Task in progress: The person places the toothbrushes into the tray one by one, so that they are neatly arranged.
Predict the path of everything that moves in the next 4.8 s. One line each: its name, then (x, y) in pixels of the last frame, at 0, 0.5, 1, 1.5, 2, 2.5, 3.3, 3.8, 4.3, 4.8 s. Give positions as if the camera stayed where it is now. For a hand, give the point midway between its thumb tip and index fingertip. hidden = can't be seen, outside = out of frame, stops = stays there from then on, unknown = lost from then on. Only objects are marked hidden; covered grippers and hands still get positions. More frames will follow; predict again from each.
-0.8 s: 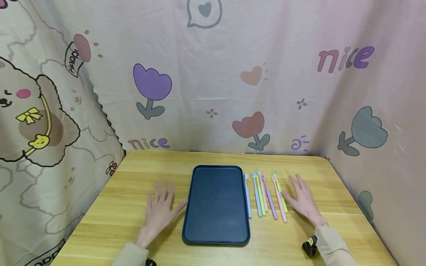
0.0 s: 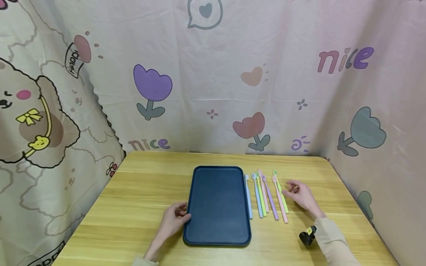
lime green toothbrush: (282, 192) (282, 193) (284, 193) (284, 192) (281, 187) (263, 187) (230, 193) (217, 196) (210, 196) (203, 198)
right hand: (282, 189) (281, 193) (281, 196) (282, 195) (279, 190) (260, 189) (225, 194) (212, 199) (204, 199) (198, 201)

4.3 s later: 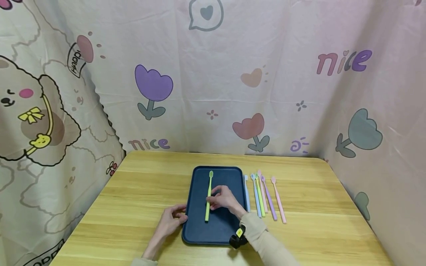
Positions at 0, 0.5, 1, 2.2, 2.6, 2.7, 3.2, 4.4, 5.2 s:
lime green toothbrush: (209, 196) (203, 198) (201, 199) stops
right hand: (203, 199) (197, 201) (195, 202) (193, 202) (192, 202) (192, 202) (192, 201) (193, 200) (240, 200)

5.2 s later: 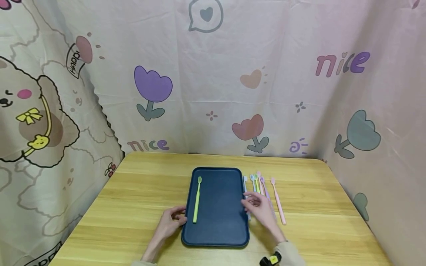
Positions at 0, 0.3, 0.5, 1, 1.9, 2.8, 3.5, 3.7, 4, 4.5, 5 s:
pink toothbrush: (278, 201) (278, 201) (278, 201) (278, 201) (280, 201) (281, 200) (281, 200) (281, 200) (281, 200) (278, 197) (266, 196)
right hand: (239, 201) (270, 199) (279, 199) (278, 201) (279, 201) (278, 204) (279, 205) (280, 205) (279, 205) (275, 202) (262, 201)

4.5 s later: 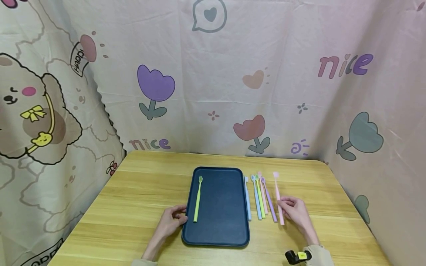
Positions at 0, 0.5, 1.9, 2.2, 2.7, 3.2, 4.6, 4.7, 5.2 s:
pink toothbrush: (279, 198) (267, 197) (225, 197) (220, 198) (212, 198) (207, 198) stops
right hand: (276, 203) (263, 202) (219, 203) (213, 203) (206, 204) (201, 204) stops

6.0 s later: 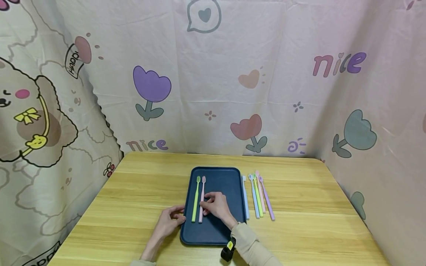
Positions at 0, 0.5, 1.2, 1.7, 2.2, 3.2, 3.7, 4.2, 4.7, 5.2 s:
right hand: (196, 202) (196, 202) (209, 198) (257, 192) (270, 195) (266, 196) (267, 198) (267, 200) stops

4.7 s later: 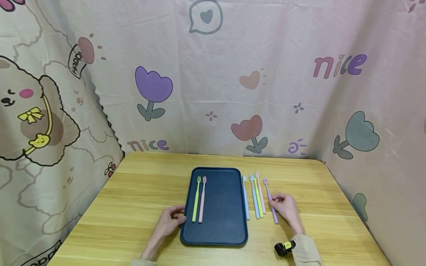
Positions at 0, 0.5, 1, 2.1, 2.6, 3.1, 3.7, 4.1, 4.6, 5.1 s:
purple toothbrush: (271, 201) (272, 199) (274, 196) (259, 193) (243, 196) (229, 197) (219, 199) (215, 199) (212, 200) (210, 200)
right hand: (267, 203) (270, 202) (272, 198) (254, 197) (238, 202) (223, 202) (213, 204) (209, 204) (206, 204) (204, 205)

